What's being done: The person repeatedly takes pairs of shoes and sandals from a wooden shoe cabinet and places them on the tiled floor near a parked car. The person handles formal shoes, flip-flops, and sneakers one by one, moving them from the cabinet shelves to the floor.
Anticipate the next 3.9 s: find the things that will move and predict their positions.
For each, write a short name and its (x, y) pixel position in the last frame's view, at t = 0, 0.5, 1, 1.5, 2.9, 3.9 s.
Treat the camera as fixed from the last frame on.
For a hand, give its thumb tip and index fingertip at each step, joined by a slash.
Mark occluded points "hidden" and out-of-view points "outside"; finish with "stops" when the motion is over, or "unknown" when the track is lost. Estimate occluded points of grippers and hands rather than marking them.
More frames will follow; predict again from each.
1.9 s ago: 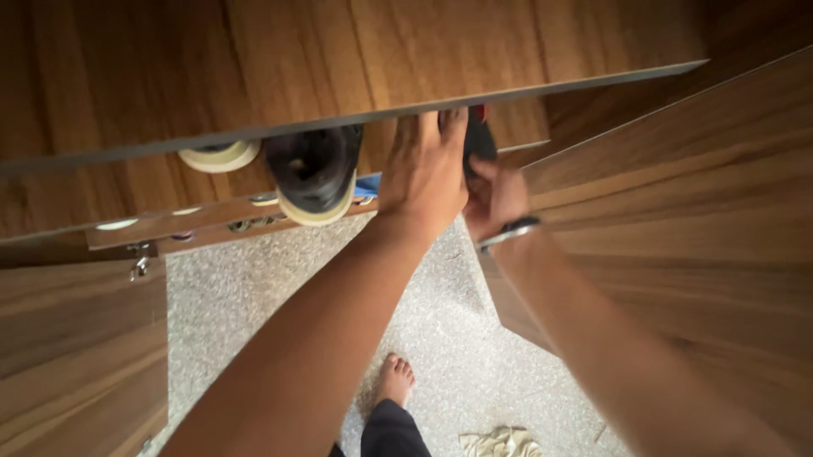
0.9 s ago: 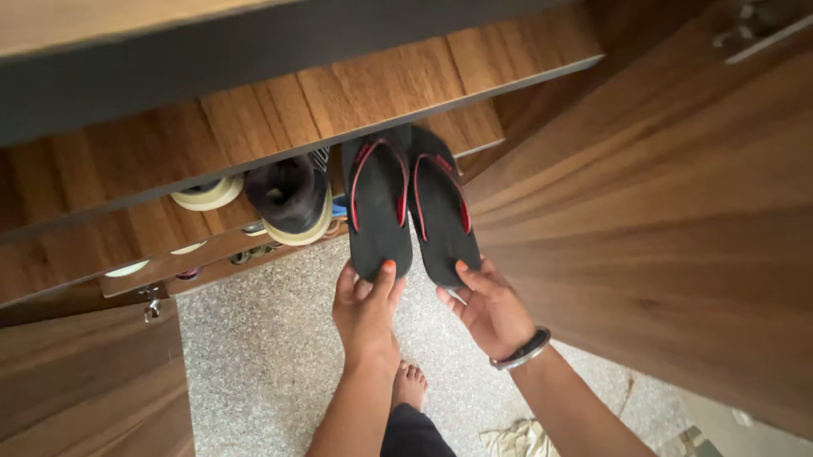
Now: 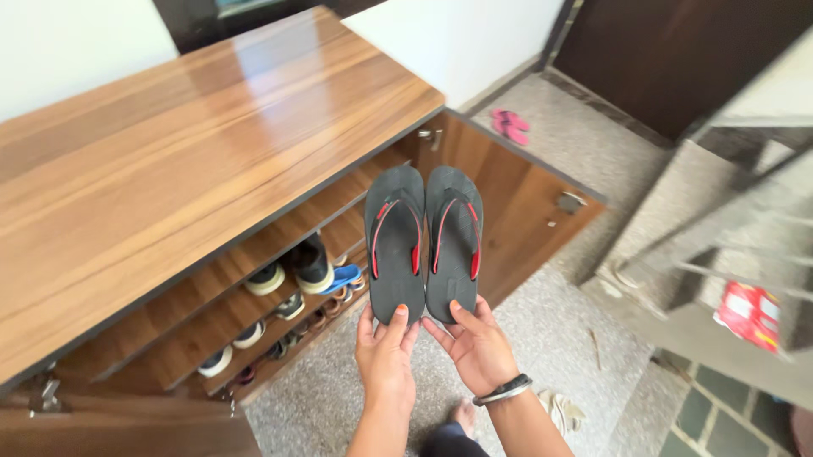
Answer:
black flip-flop with red-lined strap: (395, 244) (585, 267) outside outside outside outside
black flip-flop with red-lined strap: (453, 244) (671, 297) outside outside outside outside
left hand: (402, 310)/(381, 294) (597, 353)/(562, 318) outside outside outside outside
right hand: (457, 305)/(457, 292) (666, 371)/(664, 358) outside outside outside outside

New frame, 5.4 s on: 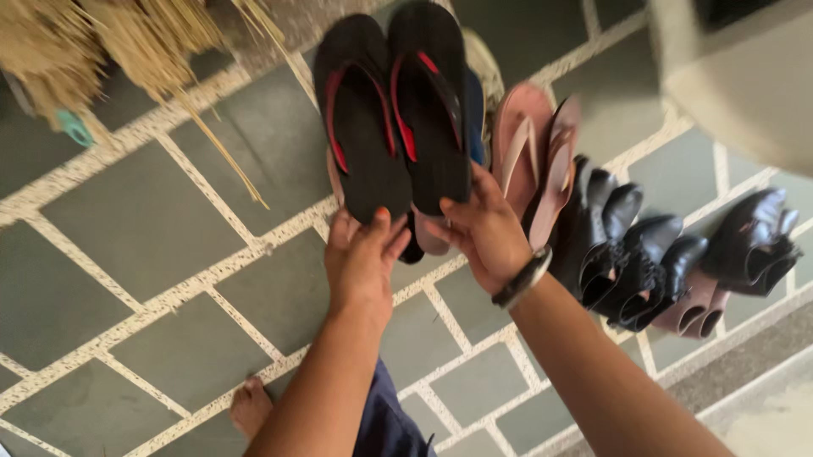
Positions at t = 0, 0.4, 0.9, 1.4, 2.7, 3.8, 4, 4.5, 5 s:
black flip-flop with red-lined strap: (361, 121) (357, 138) (328, 133) (217, 45) (217, 45) (217, 45) (217, 45) (297, 55) (248, 27)
black flip-flop with red-lined strap: (431, 109) (428, 130) (420, 109) (370, 40) stops
left hand: (383, 210)/(367, 191) (386, 227)/(370, 217) (386, 226)/(372, 207) (388, 285)/(374, 156) unknown
right hand: (446, 209)/(450, 162) (453, 215)/(455, 188) (467, 222)/(467, 194) (517, 309)/(472, 239) unknown

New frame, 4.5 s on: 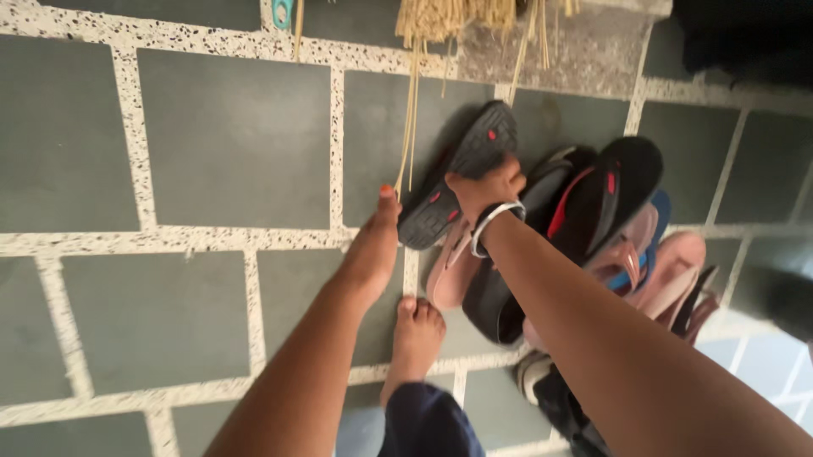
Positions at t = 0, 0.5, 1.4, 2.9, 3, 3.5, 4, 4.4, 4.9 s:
black flip-flop with red-lined strap: (457, 174) (442, 158) (126, 423) hidden hidden hidden hidden hidden hidden
right hand: (446, 171)/(508, 148) (422, 160)/(495, 123) outside/(230, 404) unknown

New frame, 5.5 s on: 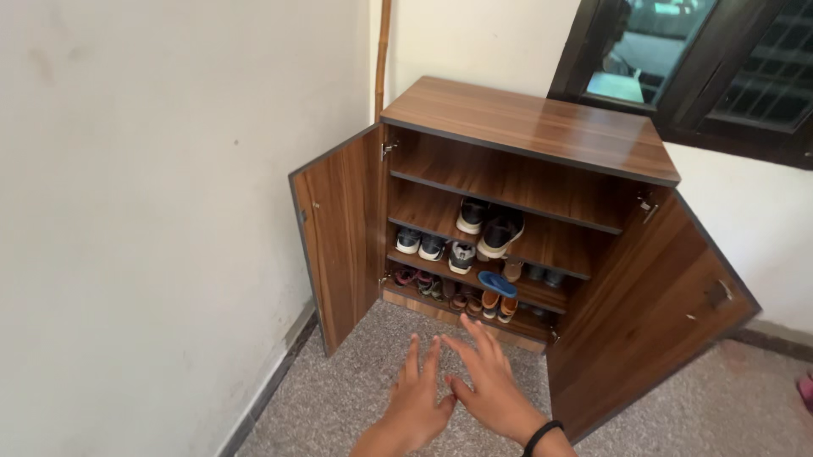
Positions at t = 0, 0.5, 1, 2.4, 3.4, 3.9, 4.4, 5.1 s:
black sneaker with cream sole: (499, 234) (499, 234) (499, 234) hidden (507, 238) (558, 261) (582, 344) outside
left hand: (451, 401)/(429, 340) (447, 267)/(449, 270) (476, 239)/(477, 253) (468, 232)/(466, 242) (506, 225)/(503, 224) (532, 233)/(545, 225) (537, 294)/(567, 286) outside
right hand: (445, 380)/(437, 335) (468, 266)/(469, 248) (510, 228)/(506, 227) (490, 234)/(495, 231) (521, 210)/(523, 207) (550, 248)/(564, 264) (540, 325)/(564, 342) outside

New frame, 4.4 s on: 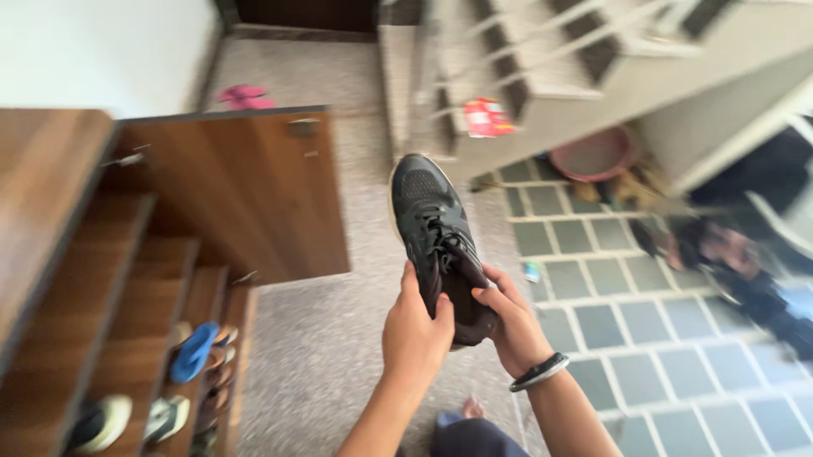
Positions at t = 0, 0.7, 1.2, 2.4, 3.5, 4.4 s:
black sneaker with cream sole: (438, 248) outside outside outside outside (792, 182)
left hand: (444, 297)/(407, 259) (808, 314)/(758, 261) outside outside outside (792, 184)/(781, 191)
right hand: (481, 293)/(474, 267) outside outside outside outside (804, 198)/(799, 194)

